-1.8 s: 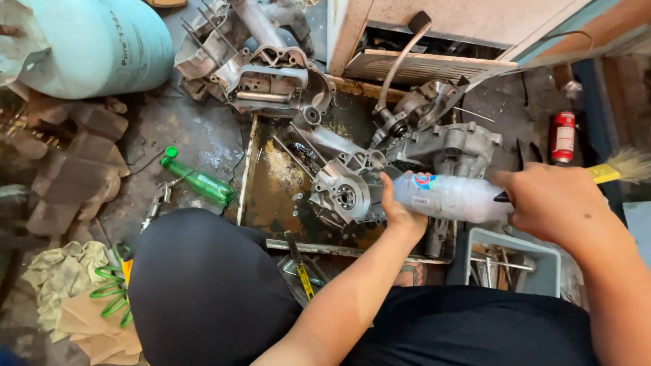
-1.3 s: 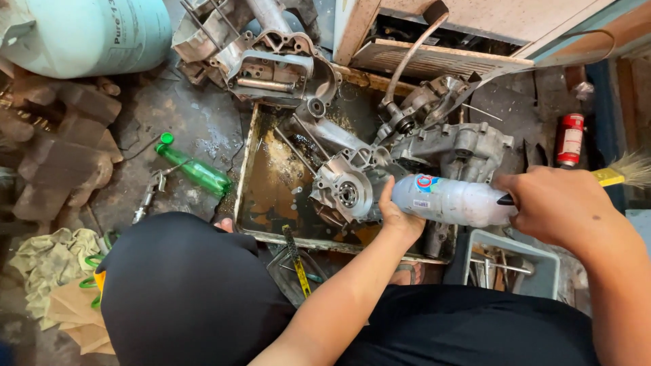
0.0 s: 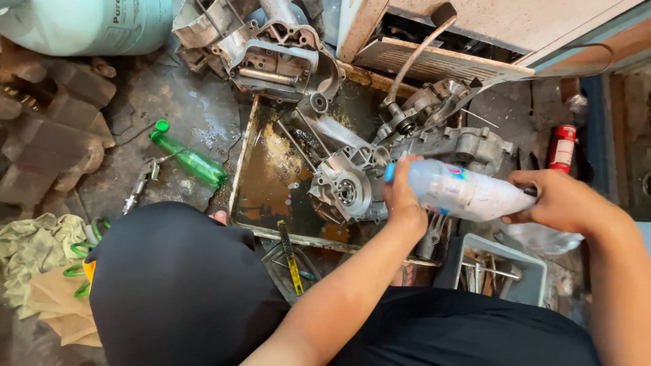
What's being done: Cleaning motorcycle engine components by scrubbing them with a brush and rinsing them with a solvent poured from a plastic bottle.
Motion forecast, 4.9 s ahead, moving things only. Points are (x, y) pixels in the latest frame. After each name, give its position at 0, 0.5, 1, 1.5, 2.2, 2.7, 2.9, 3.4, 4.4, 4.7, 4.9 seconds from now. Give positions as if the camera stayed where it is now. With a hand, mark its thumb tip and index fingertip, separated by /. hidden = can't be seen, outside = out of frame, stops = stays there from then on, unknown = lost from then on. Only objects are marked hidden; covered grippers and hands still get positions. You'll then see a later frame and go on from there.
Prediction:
clear plastic bottle with blue cap: (478, 198) (475, 195) (477, 213) (476, 213) (476, 214) (482, 216) (487, 219) (478, 214) (465, 208) (464, 214) (456, 229)
yellow brush with black handle tip: (532, 190) (525, 195) (518, 200) (516, 200) (515, 200) (521, 205) (526, 208) hidden hidden hidden hidden
left hand: (407, 157)/(404, 167) (443, 149)/(444, 142) (412, 177)/(412, 180) (409, 181)/(401, 189) (406, 181)/(400, 191) (412, 177)/(405, 188) (418, 177)/(409, 192) (439, 179)/(425, 164) (449, 169)/(429, 154) (464, 187)/(436, 171) (453, 198)/(417, 183)
right hand: (510, 224)/(505, 200) (489, 226)/(480, 204) (503, 236)/(496, 221) (505, 235)/(494, 216) (506, 236)/(495, 218) (506, 242)/(497, 223) (511, 245)/(502, 228) (493, 240)/(486, 224) (479, 249)/(465, 220) (485, 258)/(468, 227) (478, 269)/(463, 246)

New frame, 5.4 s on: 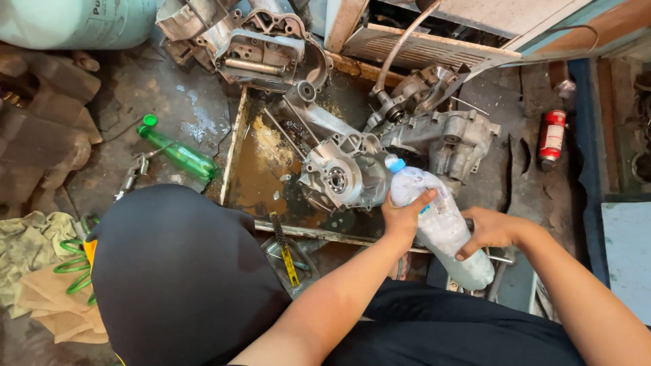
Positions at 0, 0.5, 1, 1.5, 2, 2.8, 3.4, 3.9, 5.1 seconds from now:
clear plastic bottle with blue cap: (439, 224) (436, 225) (430, 224) (427, 224) (417, 221) (417, 221) (413, 228) (421, 214) (153, 107)
yellow brush with black handle tip: hidden hidden (462, 206) (445, 206) (433, 204) (430, 202) (422, 205) (450, 204) (388, 172)
left hand: (441, 192)/(413, 183) (427, 196)/(400, 192) (426, 196)/(399, 191) (428, 199)/(405, 192) (420, 197)/(398, 193) (414, 194)/(393, 196) (412, 202)/(387, 206) (437, 204)/(409, 200) (159, 99)/(120, 112)
right hand: (458, 261)/(449, 238) (455, 262)/(446, 240) (440, 225)/(447, 214) (418, 215)/(423, 207) (406, 215)/(416, 209) (407, 211)/(420, 205) (404, 219)/(420, 212) (419, 212)/(432, 214) (387, 151)/(387, 160)

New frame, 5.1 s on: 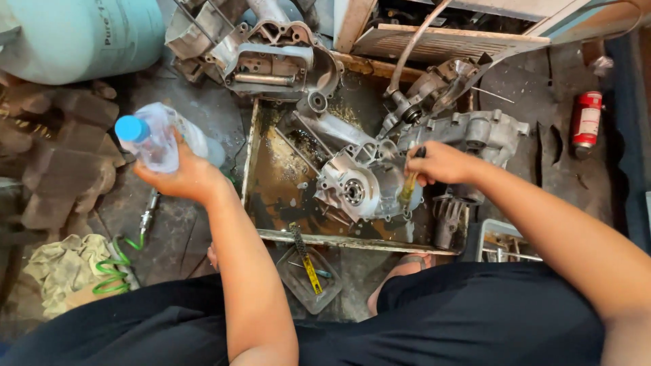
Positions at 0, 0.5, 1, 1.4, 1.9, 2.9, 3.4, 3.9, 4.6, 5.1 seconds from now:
clear plastic bottle with blue cap: (171, 140) (211, 119) (257, 128) (271, 125) (264, 125) (186, 130) (228, 175) (250, 172) (247, 187) (246, 191)
yellow brush with black handle tip: (410, 183) (386, 166) (384, 173) (384, 165) (384, 162) (401, 187) stops
metal air blow gun on green hose: (152, 203) (152, 203) (152, 203) (152, 203) (152, 203) (153, 192) (153, 187) (130, 163) (134, 193) (132, 195)
left hand: (176, 132)/(141, 149) (224, 108)/(193, 119) (270, 131)/(248, 132) (286, 130)/(261, 130) (279, 127)/(255, 126) (236, 136)/(166, 88) (174, 181)/(140, 183) (165, 170)/(149, 170) (177, 189)/(165, 193) (162, 192)/(164, 185)
right hand: (407, 165)/(408, 173) (385, 168)/(384, 167) (386, 176)/(387, 172) (380, 172)/(389, 166) (381, 169)/(387, 165) (160, 150)/(191, 116) (217, 178)/(235, 157) (244, 173)/(260, 165) (238, 188)/(256, 181) (241, 195)/(258, 188)

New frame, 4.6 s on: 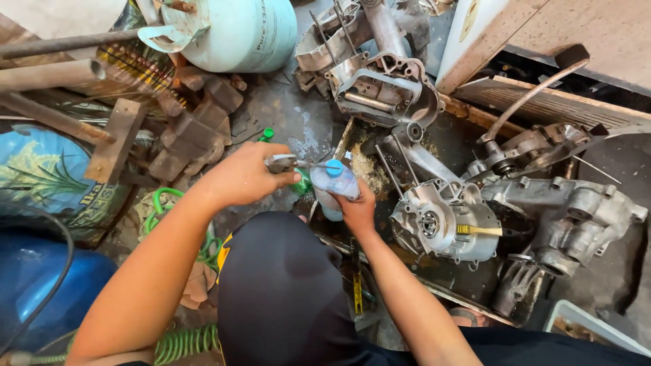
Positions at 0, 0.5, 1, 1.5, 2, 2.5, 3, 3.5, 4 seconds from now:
metal air blow gun on green hose: (283, 163) (282, 163) (283, 166) (283, 166) (284, 166) (288, 172) (289, 178) (293, 178) (295, 178)
left hand: (298, 170)/(286, 171) (288, 169)/(287, 164) (291, 180)/(284, 160) (289, 176)/(284, 156) (290, 177)/(286, 155) (292, 184)/(289, 162) (289, 189)/(291, 168) (292, 189)/(294, 169) (294, 187)/(296, 169)
right hand: (326, 185)/(343, 184) (327, 192)/(342, 191) (324, 194)/(340, 189) (324, 196)/(341, 187) (319, 203)/(342, 188) (317, 209)/(343, 178) stops

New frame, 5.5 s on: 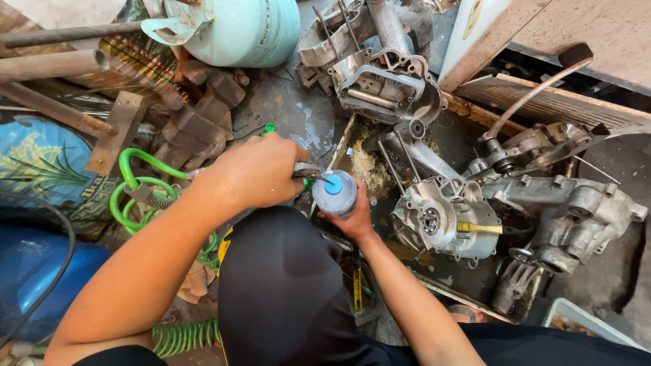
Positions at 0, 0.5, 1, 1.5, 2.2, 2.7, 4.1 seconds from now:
clear plastic bottle with blue cap: (334, 192) (333, 192) (334, 192) (338, 191) (338, 193) (347, 181) (590, 313)
metal air blow gun on green hose: (305, 171) (305, 171) (304, 171) (252, 125) (259, 181) (260, 190) (260, 190)
left hand: (300, 183)/(303, 163) (300, 183)/(302, 163) (300, 183)/(302, 163) (273, 141)/(263, 145) (261, 192)/(253, 178) (314, 154)/(313, 140) (464, 212)/(519, 229)
right hand: (319, 214)/(347, 176) (318, 214)/(348, 176) (319, 214)/(348, 176) (321, 212)/(350, 175) (324, 216)/(346, 182) (328, 209)/(353, 182) (609, 346)/(569, 289)

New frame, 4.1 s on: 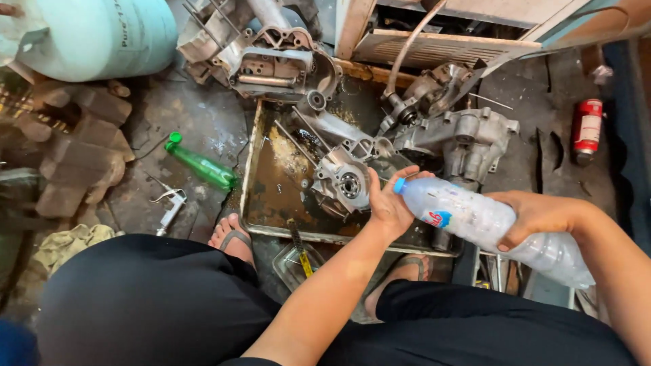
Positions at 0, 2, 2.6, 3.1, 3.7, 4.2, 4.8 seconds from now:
clear plastic bottle with blue cap: (488, 226) (515, 145) (547, 112) (559, 123) (520, 107) (500, 120) (503, 124)
left hand: (367, 168)/(416, 169) (410, 164)/(434, 147) (449, 172)/(466, 189) (364, 147)/(354, 133) (354, 143)/(358, 130) stops

